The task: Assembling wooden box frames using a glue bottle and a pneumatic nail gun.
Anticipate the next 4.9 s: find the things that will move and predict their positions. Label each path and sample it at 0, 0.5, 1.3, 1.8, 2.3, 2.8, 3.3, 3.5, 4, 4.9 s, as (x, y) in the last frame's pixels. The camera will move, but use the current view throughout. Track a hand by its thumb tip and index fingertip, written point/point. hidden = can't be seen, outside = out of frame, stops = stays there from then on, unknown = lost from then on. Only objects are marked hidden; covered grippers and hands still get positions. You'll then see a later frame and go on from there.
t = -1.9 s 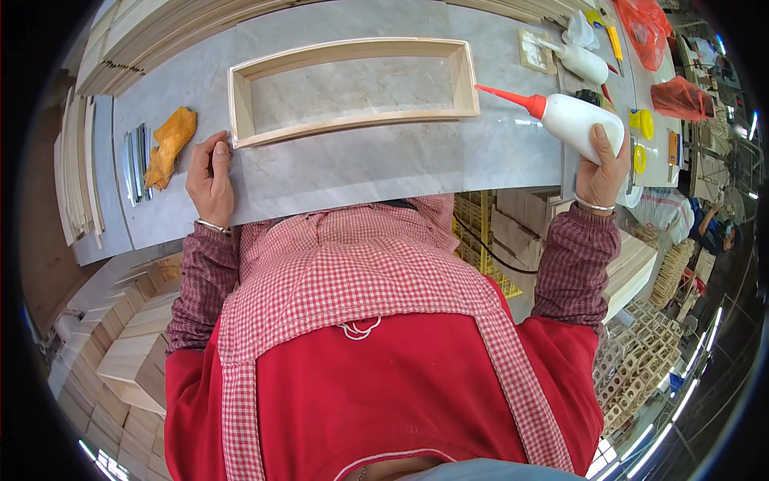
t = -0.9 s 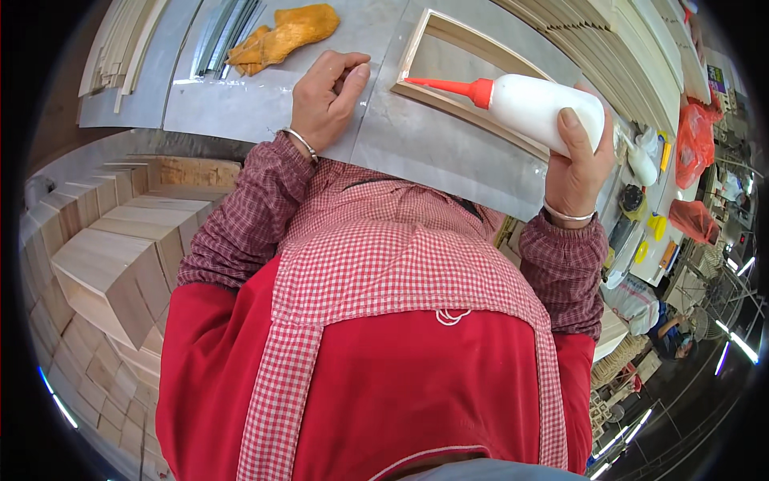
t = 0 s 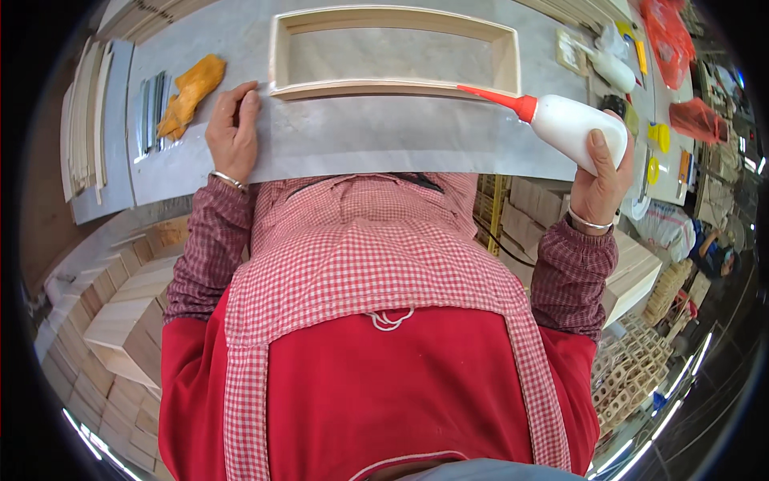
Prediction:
white glue bottle with red nozzle: (570, 126) (601, 151) (585, 116) stops
flat wooden panel: hidden hidden (647, 279) (671, 277) (425, 137) (409, 35) (433, 46) (432, 44) (437, 48) (456, 45)
left hand: (253, 97)/(256, 87) (249, 96)/(250, 87) (239, 94)/(241, 84) (237, 89)/(240, 75) (382, 203)/(448, 111) (372, 86)/(413, 14) (398, 86)/(449, 36) (397, 86)/(446, 37) (395, 88)/(446, 37) (447, 98)/(488, 38)
right hand: (595, 132)/(606, 114) (624, 159)/(631, 149) (636, 243)/(648, 266) (641, 286)/(652, 295) (461, 216)/(460, 156) (512, 113)/(511, 92) (507, 113)/(512, 96) (506, 113)/(512, 99) (504, 113)/(513, 100) (500, 83)/(513, 64)

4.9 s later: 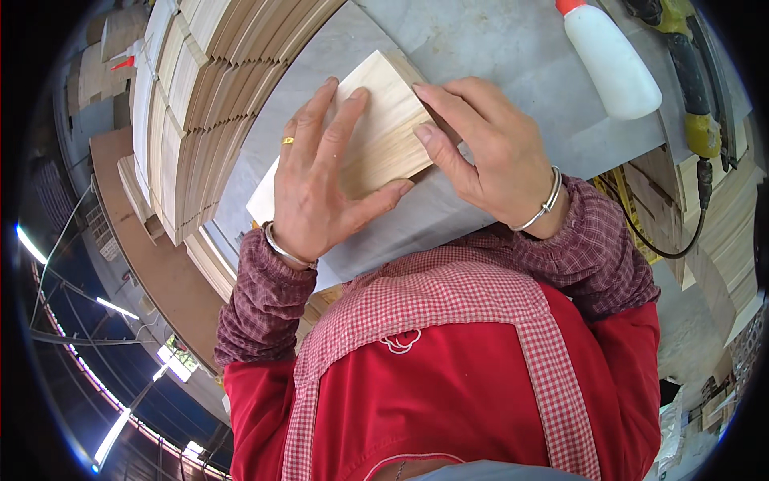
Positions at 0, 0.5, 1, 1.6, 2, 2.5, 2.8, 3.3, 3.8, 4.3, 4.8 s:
flat wooden panel: (354, 135) (357, 135) (356, 138) (341, 151) (341, 150) (349, 144) stops
yellow pneumatic nail gun: (687, 66) (687, 66) (687, 66) (687, 66) (674, 12) (435, 28) (375, 34) (419, 14) (464, 49) (504, 88) (521, 88)
left hand: (398, 183)/(370, 96) (407, 181)/(375, 96) (411, 176)/(371, 93) (423, 159)/(376, 86) (428, 146)/(378, 72) (428, 136)/(382, 71) stops
right hand: (433, 126)/(426, 89) (437, 124)/(425, 94) (471, 161)/(456, 134) (647, 81)/(660, 46) (689, 59)/(700, 43) (533, 84)/(555, 52) (471, 75)/(495, 56) (520, 86)/(534, 61) unknown

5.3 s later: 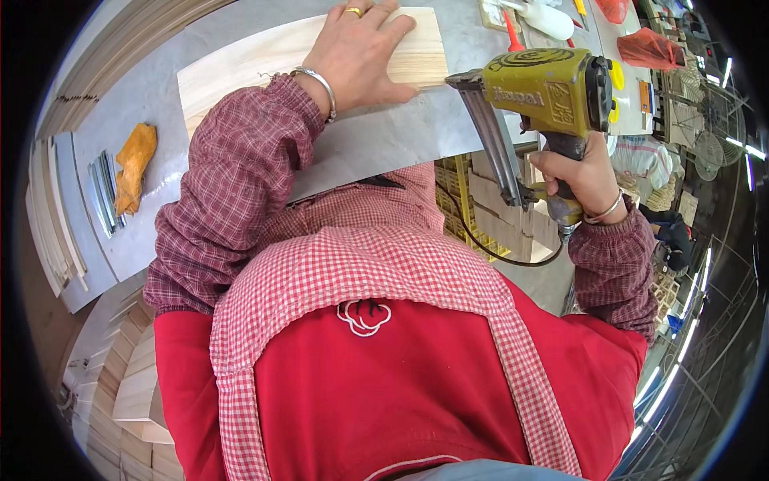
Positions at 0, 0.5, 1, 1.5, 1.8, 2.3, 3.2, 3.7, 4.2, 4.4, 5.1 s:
flat wooden panel: (312, 63) (320, 58) (324, 51) (333, 47) (346, 51) (376, 84) (406, 107) (406, 104) (402, 104) (405, 104) (373, 101)
yellow pneumatic nail gun: (547, 118) (547, 109) (506, 92) (508, 91) (510, 83) (525, 76) (486, 73) (490, 67) (475, 72) (479, 73) (455, 86)
left hand: (416, 84)/(414, 24) (273, 110)/(268, 36) (290, 107)/(272, 27) (301, 99)/(286, 23) (297, 103)/(299, 22) (307, 131)/(328, 47) (380, 160)/(387, 151) (384, 160)/(390, 153) (384, 160)/(388, 154) (384, 160)/(389, 155) (364, 178)/(368, 167)
right hand: (539, 158)/(537, 149) (534, 154)/(527, 132) (501, 150)/(489, 125) (497, 144)/(486, 121) (499, 141)/(493, 122) (512, 128)/(515, 116) (486, 140)/(477, 99) (486, 141)/(471, 100) (483, 148)/(468, 101) (482, 149)/(468, 96) (469, 167)/(471, 135)

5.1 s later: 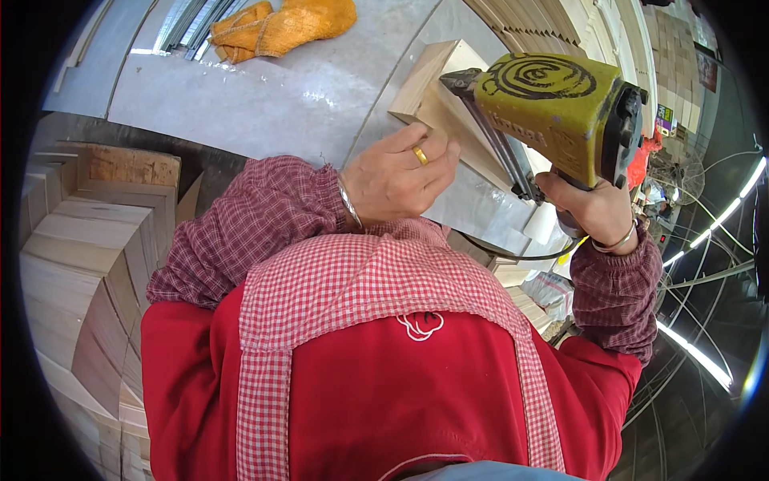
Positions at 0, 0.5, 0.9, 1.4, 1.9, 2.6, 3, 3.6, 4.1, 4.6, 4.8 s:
rectangular wooden box frame: (469, 118) (469, 118) (469, 118) (469, 118) (460, 77) outside outside (76, 365) (70, 343) hidden hidden
flat wooden panel: (475, 111) (470, 86) (465, 73) (495, 99) (499, 115) outside (295, 18) (77, 376) (70, 352) hidden hidden
yellow pneumatic nail gun: (558, 125) (545, 136) (535, 134) (609, 156) (585, 222) stops
left hand: (439, 161)/(450, 153) (420, 163)/(419, 163) (419, 158)/(419, 159) (422, 137)/(422, 140) (464, 113)/(515, 88) outside (152, 79)/outside (85, 405)/(83, 387) (77, 379)/(76, 362) unknown
right hand: (543, 178)/(549, 159) (540, 193)/(545, 157) (535, 198)/(530, 154) (584, 197)/(595, 175) (570, 228)/(579, 232) (559, 155)/(584, 129) (416, 159)/(424, 68) (419, 159)/(395, 113) (457, 160)/(442, 125) (511, 151)/(504, 124) (563, 155)/(556, 135)

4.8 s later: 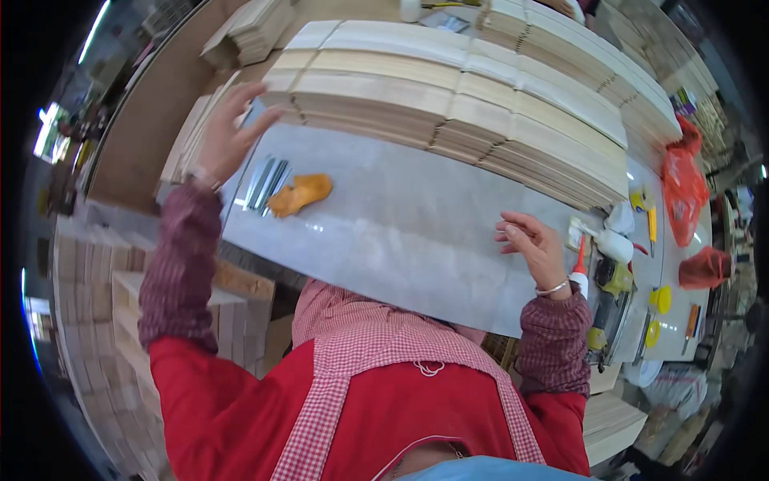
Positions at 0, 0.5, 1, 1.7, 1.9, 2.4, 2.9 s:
long grooved wooden strip: (466, 51) (475, 55) (477, 65) (489, 256) (480, 262) (459, 253) (444, 253)
left hand: (273, 115)/(264, 88) (415, 54)/(410, 40) (385, 53)/(392, 50) (282, 157)/(295, 156) (281, 169)/(293, 170) (288, 183)/(294, 182) (355, 222)/(350, 212)
right hand: (510, 231)/(504, 216) (593, 144)/(582, 141) (585, 120)/(581, 122) (552, 297)/(544, 290) (536, 292)/(535, 285) (512, 265)/(536, 224) (491, 249)/(483, 194)

